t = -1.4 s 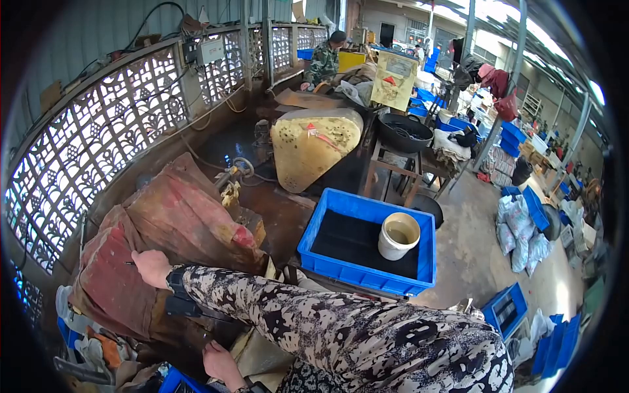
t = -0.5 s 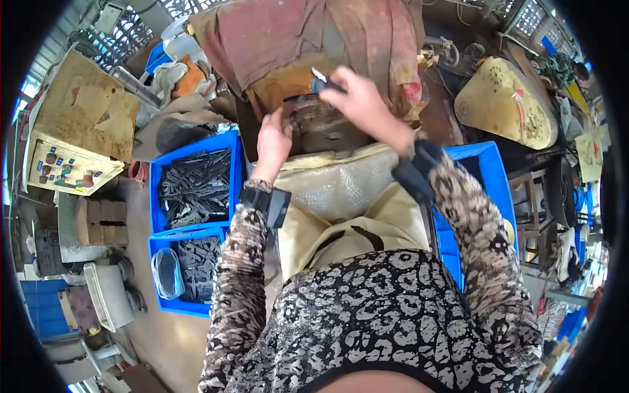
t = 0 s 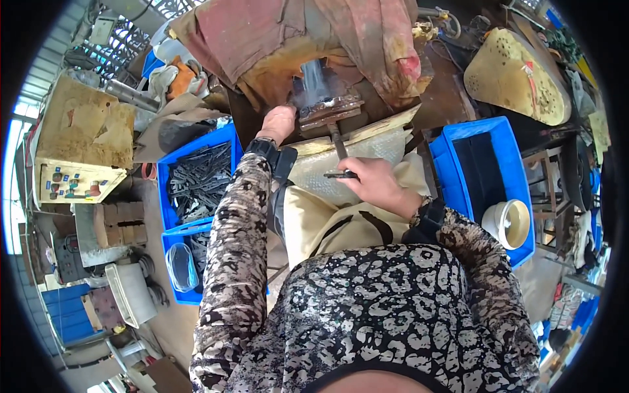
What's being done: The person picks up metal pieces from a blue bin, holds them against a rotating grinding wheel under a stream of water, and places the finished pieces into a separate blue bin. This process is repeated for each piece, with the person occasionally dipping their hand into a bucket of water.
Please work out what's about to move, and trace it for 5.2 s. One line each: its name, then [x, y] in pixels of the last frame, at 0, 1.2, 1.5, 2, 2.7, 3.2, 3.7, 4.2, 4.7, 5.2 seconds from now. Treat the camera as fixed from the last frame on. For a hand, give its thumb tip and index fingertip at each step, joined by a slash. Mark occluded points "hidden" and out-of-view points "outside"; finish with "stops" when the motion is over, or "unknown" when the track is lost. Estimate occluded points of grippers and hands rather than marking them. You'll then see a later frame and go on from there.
bunch of flat dark metal blanks: [342, 175] [355, 124] [347, 132] [330, 139] [362, 131] [373, 139] [372, 140] [344, 123] [375, 130] [378, 132]
flat dark metal blank: hidden [350, 115] [309, 124] hidden hidden hidden hidden hidden hidden hidden
flat dark metal blank: hidden hidden hidden hidden hidden hidden [214, 165] [246, 136] [312, 108] [314, 106]
left hand: [291, 119]/[291, 117] [343, 144]/[334, 140] [318, 132]/[321, 137] [298, 148]/[291, 154] [226, 170]/[225, 165] [226, 175]/[226, 171] [217, 178]/[216, 176] [235, 132]/[229, 126] [295, 111]/[299, 110] [288, 120]/[303, 109]
right hand: [341, 181]/[344, 169] [354, 125]/[347, 118] [347, 133]/[338, 127] [340, 151]/[328, 146] [367, 144]/[354, 130] [375, 153]/[363, 139] [375, 152]/[363, 139] [343, 132]/[335, 128] [371, 136]/[365, 134] [374, 141]/[370, 139]

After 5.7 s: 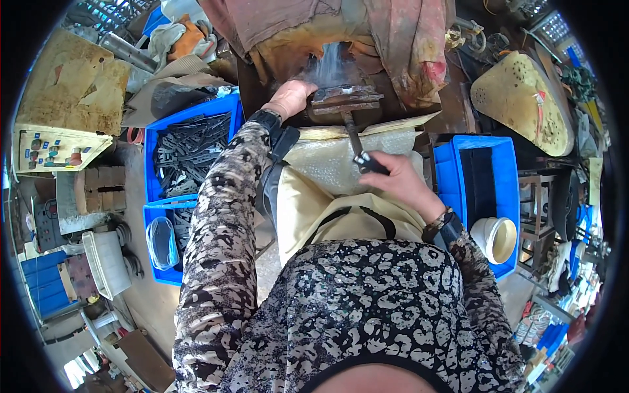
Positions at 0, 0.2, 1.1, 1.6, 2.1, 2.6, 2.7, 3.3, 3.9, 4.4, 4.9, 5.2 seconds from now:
bunch of flat dark metal blanks: [371, 164] [357, 178] outside [397, 31] [436, 100] [439, 109] [437, 111] [433, 119] [465, 125] [482, 155] [476, 161] [474, 160]
flat dark metal blank: hidden hidden hidden hidden hidden hidden hidden [200, 193] [227, 140] [214, 152] [212, 164] [211, 167]
hinged metal clamp with lever handle: [346, 104] [341, 108] [365, 71] [346, 73] stops
left hand: [305, 96]/[317, 93] [291, 95]/[300, 91] [217, 234]/[217, 232] [228, 236]/[225, 234] [229, 226]/[222, 221] [208, 238]/[209, 235] [217, 238]/[218, 238] [203, 208]/[202, 204] [235, 153]/[239, 150] [220, 158]/[223, 153] [219, 170]/[221, 170] [217, 173]/[219, 173]
right hand: [362, 178]/[361, 162] [356, 187]/[354, 171] outside [392, 46]/[396, 38] [426, 108]/[423, 102] [428, 117]/[428, 113] [431, 119]/[428, 114] [430, 124]/[424, 115] [456, 125]/[454, 120] [474, 150]/[477, 149] [470, 159]/[470, 159] [470, 156]/[467, 157]

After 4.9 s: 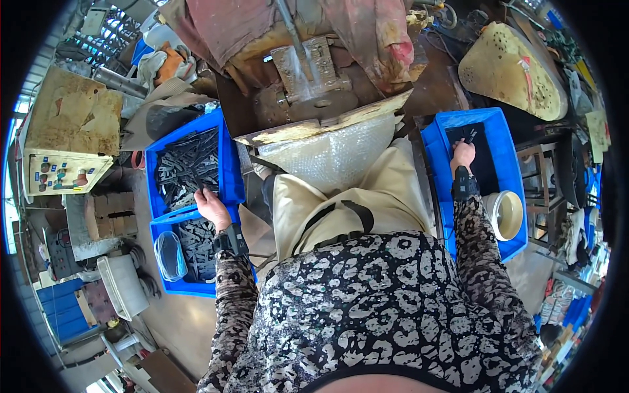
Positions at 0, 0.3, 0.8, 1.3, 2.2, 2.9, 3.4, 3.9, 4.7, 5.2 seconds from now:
bunch of flat dark metal blanks: [468, 140] [466, 139] [466, 138] [467, 139] [466, 136] outside outside outside [302, 14] [327, 156]
flat dark metal blank: [198, 183] [196, 185] [195, 185] [195, 186] [195, 187] [195, 187] [199, 193] [196, 194] [196, 158] hidden
hinged metal clamp with lever handle: [306, 68] [306, 68] [306, 68] [306, 68] [306, 68] [306, 68] [309, 69] [301, 68] [300, 81] [304, 99]
left hand: [204, 188]/[207, 187] [203, 190]/[206, 190] [201, 191]/[204, 191] [202, 191]/[206, 193] [202, 192]/[205, 192] [202, 194]/[204, 192] [206, 201]/[208, 198] [203, 201]/[205, 198] [207, 179]/[207, 165] [267, 102]/[271, 99]
right hand: [462, 138]/[462, 138] [461, 135]/[458, 137] [461, 135]/[458, 138] [461, 136]/[458, 140] [461, 135]/[460, 136] outside outside outside [292, 29]/[305, 20] [323, 164]/[330, 148]

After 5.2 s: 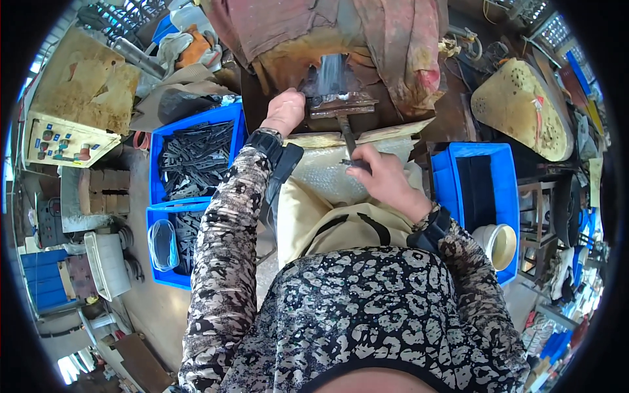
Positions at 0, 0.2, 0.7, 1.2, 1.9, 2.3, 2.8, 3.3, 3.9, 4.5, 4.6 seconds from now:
bunch of flat dark metal blanks: [356, 164] [356, 172] [388, 122] [367, 106] [392, 155] [369, 165] [355, 175] hidden hidden [398, 58] [401, 62]
flat dark metal blank: [324, 96] [327, 97] [321, 80] hidden hidden hidden hidden hidden hidden hidden hidden
hinged metal clamp with lever handle: [341, 107] [343, 109] [345, 112] [345, 112] [345, 112] [342, 107] [340, 112] [330, 93] [320, 111] stops
left hand: [297, 102]/[301, 100] [303, 104]/[303, 104] [310, 106]/[308, 108] [328, 129]/[340, 116] [306, 100]/[319, 92] [303, 101]/[319, 95] [273, 112]/[279, 98] [238, 152]/[239, 143] [257, 198]/[255, 195] [276, 198]/[272, 196] [276, 198]/[273, 196]
right hand: [351, 171]/[359, 157] [350, 181]/[358, 166] [384, 114]/[378, 113] [365, 101]/[360, 96] [387, 159]/[378, 152] [358, 177]/[355, 164] [352, 178]/[350, 163] [332, 14]/[341, 10] [341, 6]/[347, 2] [386, 69]/[385, 67] [389, 70]/[388, 69]

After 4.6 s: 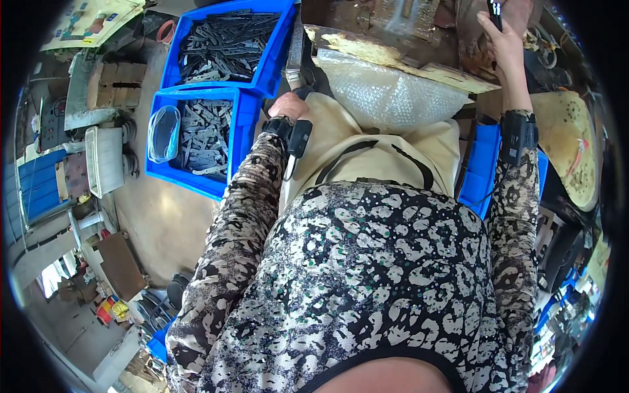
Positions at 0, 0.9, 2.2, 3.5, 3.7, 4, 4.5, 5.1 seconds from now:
bunch of flat dark metal blanks: [494, 14] [500, 36] [451, 97] [438, 23] [438, 26] [432, 28] [443, 26] [537, 103]
left hand: [300, 108]/[296, 105] [274, 102]/[264, 104] [268, 98]/[265, 97] [410, 4]/[426, 17] [442, 25]/[445, 32] [441, 31]/[441, 38] [445, 13]/[446, 22] [503, 54]/[500, 45]
right hand: [479, 14]/[477, 13] [489, 37]/[487, 37] [439, 102]/[440, 102] [435, 28]/[427, 19] [425, 44]/[418, 38] [415, 52]/[409, 49] [443, 44]/[439, 29] [529, 122]/[528, 124]

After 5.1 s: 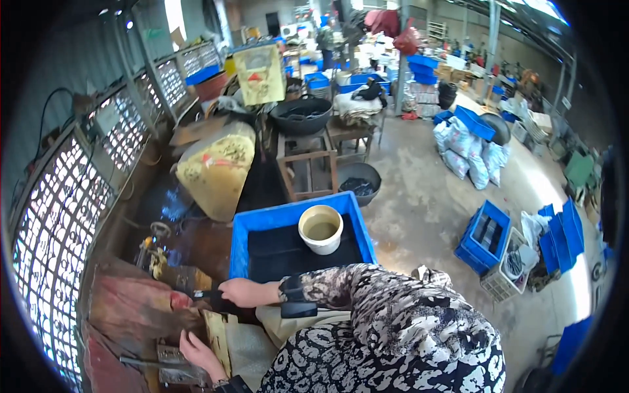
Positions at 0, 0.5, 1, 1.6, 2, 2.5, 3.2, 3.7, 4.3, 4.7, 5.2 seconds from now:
bunch of flat dark metal blanks: [207, 294] [305, 221] [312, 226] [319, 232] [321, 219] [323, 238] [292, 245] [273, 234] [263, 238] [257, 240] hidden
right hand: [226, 297]/[229, 294] [309, 228]/[311, 229] [317, 232]/[316, 231] [323, 231]/[325, 230] [323, 219]/[322, 224] [328, 243]/[332, 245] [292, 246]/[293, 246] [274, 240]/[278, 241] [259, 242]/[264, 240] [255, 241]/[264, 236] [256, 241]/[265, 234]

